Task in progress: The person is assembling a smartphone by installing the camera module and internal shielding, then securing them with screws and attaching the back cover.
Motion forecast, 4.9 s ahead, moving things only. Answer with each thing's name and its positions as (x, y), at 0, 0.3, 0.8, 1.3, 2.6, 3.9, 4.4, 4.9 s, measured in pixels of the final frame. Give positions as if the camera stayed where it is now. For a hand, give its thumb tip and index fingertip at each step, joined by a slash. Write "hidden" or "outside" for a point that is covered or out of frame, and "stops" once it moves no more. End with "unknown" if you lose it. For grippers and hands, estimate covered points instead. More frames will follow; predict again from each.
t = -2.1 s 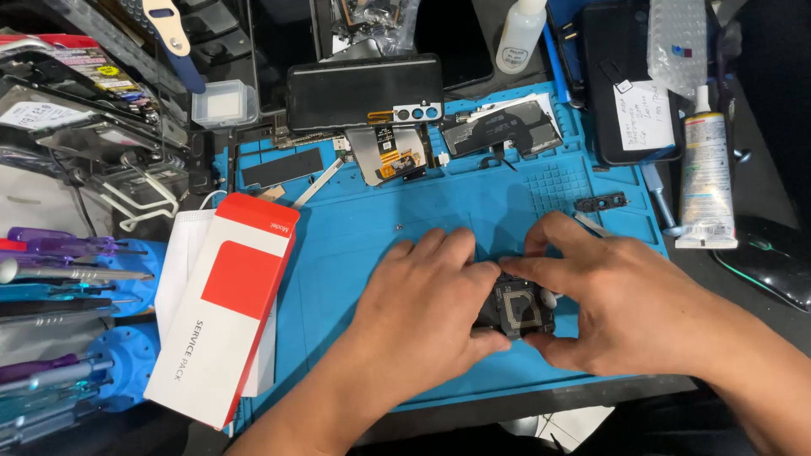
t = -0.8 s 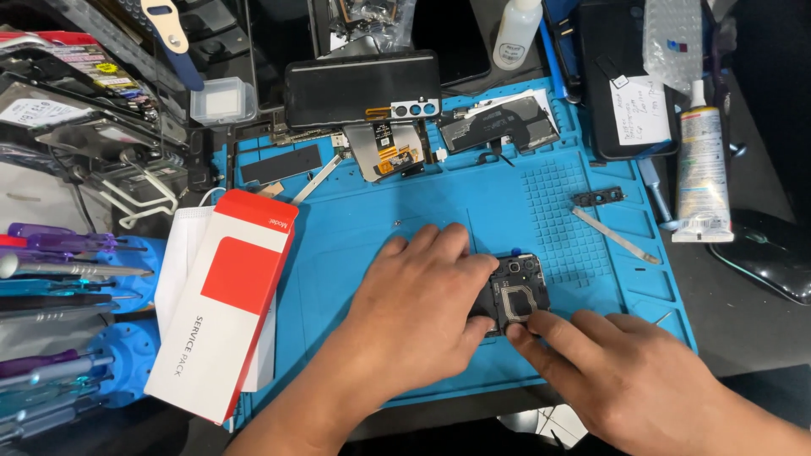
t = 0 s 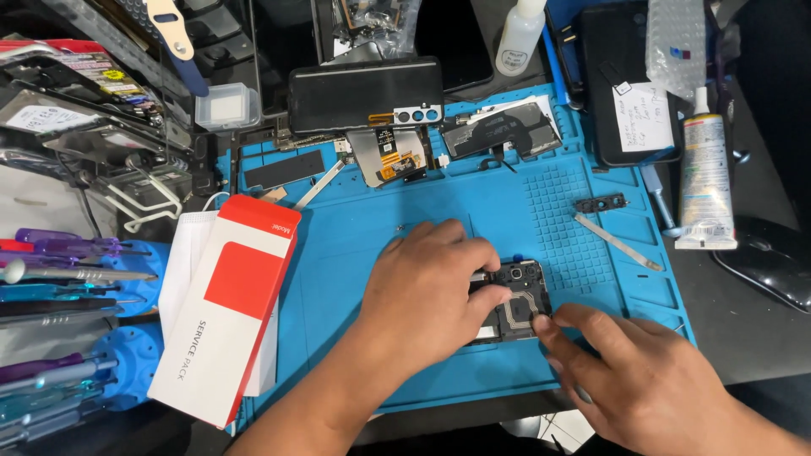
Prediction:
silver precision screwdriver: hidden hidden hidden (595, 352) (611, 322) (660, 168) (576, 172) (631, 206)
left hand: (505, 297)/(491, 271) (504, 296)/(490, 270) (501, 280)/(492, 271) (484, 265)/(486, 274) (507, 319)/(495, 260) (395, 233)/(390, 234) (403, 235)/(398, 244) (501, 232)/(508, 236)
right hand: (562, 371)/(537, 328) (559, 372)/(535, 326) (553, 346)/(541, 301) (551, 350)/(543, 283) (550, 347)/(547, 256) (631, 182)/(583, 175) (556, 193)/(548, 170) (646, 203)/(745, 184)

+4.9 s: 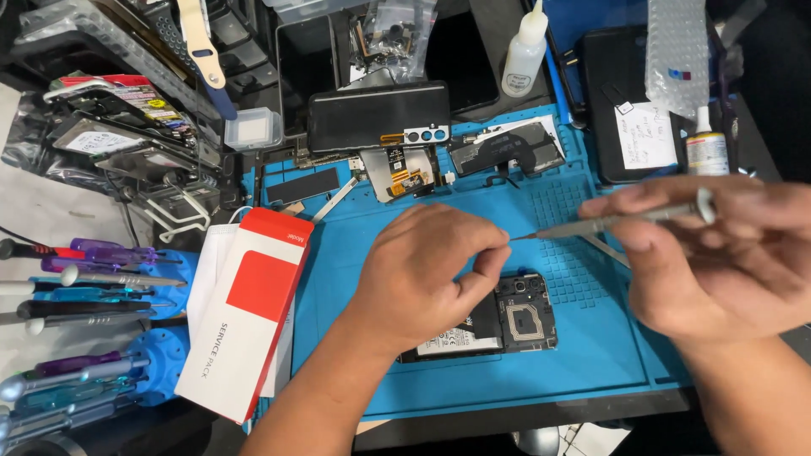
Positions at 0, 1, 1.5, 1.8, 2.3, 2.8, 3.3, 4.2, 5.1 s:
silver precision screwdriver: (615, 223) (603, 249) (509, 265) (508, 266) (500, 266) (499, 267) (499, 278) (502, 284) (504, 277)
left hand: (496, 246)/(500, 249) (505, 253)/(499, 235) (465, 283)/(498, 238) (464, 284)/(491, 244) (522, 301)/(493, 272) (510, 282)/(489, 298) (507, 287)/(497, 300) (493, 297)/(497, 295) (406, 239)/(399, 259)
right hand: (629, 220)/(717, 203) (621, 264)/(708, 249) (517, 284)/(524, 264) (516, 286)/(525, 265) (521, 274)/(505, 265) (489, 290)/(504, 264) (482, 291)/(477, 261) (501, 292)/(495, 276) (514, 279)/(510, 268)

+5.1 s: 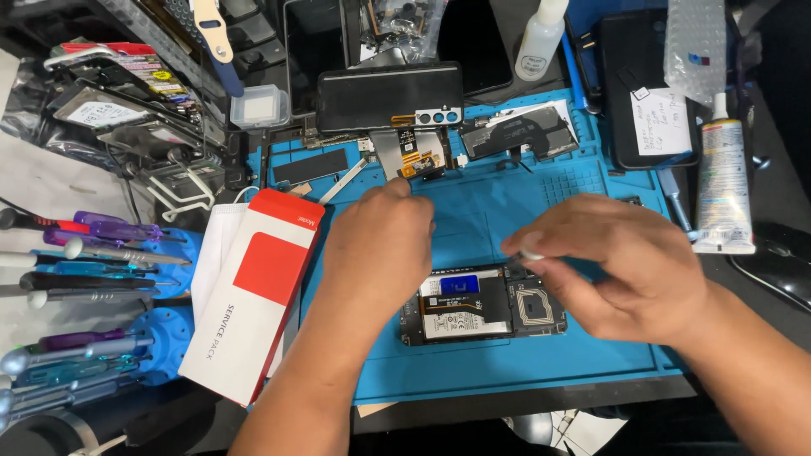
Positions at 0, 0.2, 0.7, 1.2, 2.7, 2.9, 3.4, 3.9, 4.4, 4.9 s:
silver precision screwdriver: (525, 256) (612, 214) (686, 279) (674, 288) (581, 236) (589, 233) (596, 237) (597, 245) (598, 249) (590, 243)
left hand: (417, 222)/(408, 243) (420, 221)/(419, 225) (553, 260)/(553, 254) (556, 265)/(562, 248) (577, 279)/(553, 239) (581, 270)/(558, 248) (590, 261)/(579, 258) (588, 261)/(567, 271) (587, 263)/(555, 282) (569, 258)/(545, 278)
right hand: (534, 258)/(533, 246) (611, 217)/(651, 190) (675, 282)/outside (643, 296)/(770, 290) (593, 253)/(604, 230) (565, 253)/(606, 232) (577, 267)/(605, 233) (576, 266)/(603, 238) (580, 253)/(599, 238) (582, 251)/(601, 233)

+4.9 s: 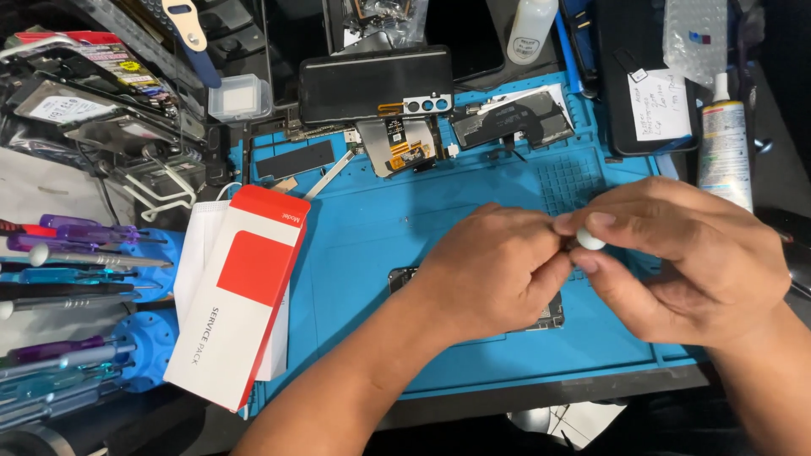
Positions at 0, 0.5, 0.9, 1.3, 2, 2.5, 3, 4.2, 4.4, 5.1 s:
silver precision screwdriver: (587, 238) (575, 236) (586, 231) (636, 234) (653, 229) (709, 311) (702, 323) (598, 277) (583, 280) hidden
left hand: (565, 252)/(540, 273) (377, 208)/(386, 225) (379, 233)/(401, 236) (382, 235)/(402, 234) (482, 245)/(483, 259) (554, 253)/(575, 268) (565, 267)/(600, 271) (523, 292)/(596, 243) (520, 293)/(582, 247) (388, 222)/(392, 226)
right hand: (578, 247)/(598, 227) (578, 247)/(593, 241) (586, 239)/(595, 232) (641, 240)/(674, 229) (632, 253)/(693, 216) (688, 307)/outside (663, 324)/outside (605, 300)/(629, 271) (563, 315)/(611, 271) (589, 300)/(608, 283)

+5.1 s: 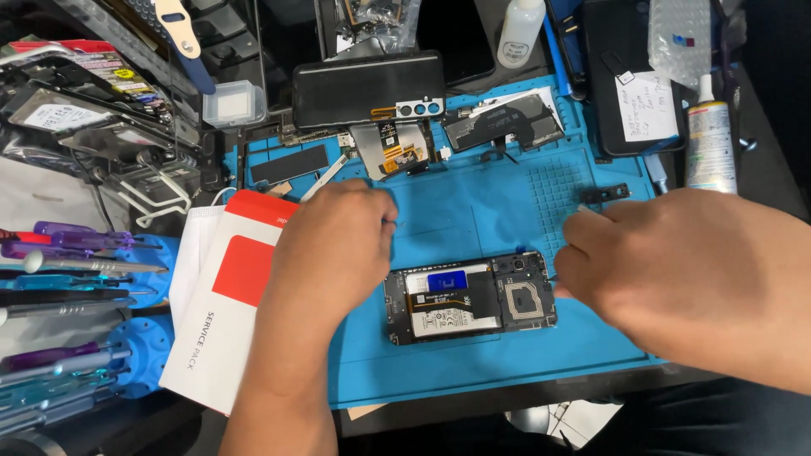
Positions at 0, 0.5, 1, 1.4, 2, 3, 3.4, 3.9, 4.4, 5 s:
silver precision screwdriver: hidden hidden hidden hidden (593, 248) (584, 256) (563, 301) (567, 320) hidden hidden
left hand: (382, 224)/(386, 227) (376, 239)/(388, 235) (440, 232)/(438, 230) (491, 243)/(506, 216) (509, 245)/(511, 212) (508, 245)/(500, 215) (516, 308)/(560, 261) (512, 320)/(575, 288) (486, 292)/(546, 264) (357, 238)/(381, 237)
right hand: (580, 298)/(599, 281) (620, 276)/(593, 285) (616, 270)/(609, 290) (618, 276)/(590, 278) (606, 284)/(609, 236) (620, 290)/(586, 253) (593, 325)/(587, 312) (618, 332)/(600, 343) (567, 349)/(606, 328) (576, 336)/(625, 333)

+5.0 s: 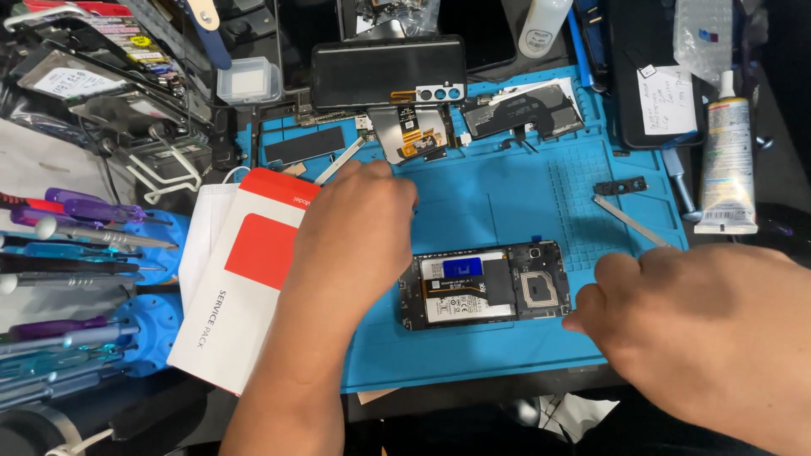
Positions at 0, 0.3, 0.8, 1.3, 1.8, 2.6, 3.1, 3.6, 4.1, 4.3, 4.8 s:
silver precision screwdriver: hidden hidden hidden hidden hidden (621, 286) (633, 283) (631, 286) (569, 312) (549, 315) hidden
left hand: (372, 225)/(396, 225) (403, 219)/(410, 214) (397, 229)/(402, 221) (379, 224)/(399, 216) (393, 213)/(401, 216) (479, 237)/(480, 244) (540, 247)/(577, 221) (542, 255)/(584, 225) (506, 301)/(576, 271) (491, 305)/(526, 304) (485, 311)/(511, 310)
right hand: (589, 329)/(638, 327) (643, 328)/(642, 331) (653, 321)/(648, 342) (637, 321)/(617, 326) (638, 327)/(620, 331) (637, 311)/(636, 292) (643, 322)/(661, 282) (651, 322)/(648, 302) (616, 338)/(582, 320) (576, 332)/(598, 339) (564, 321)/(593, 346)

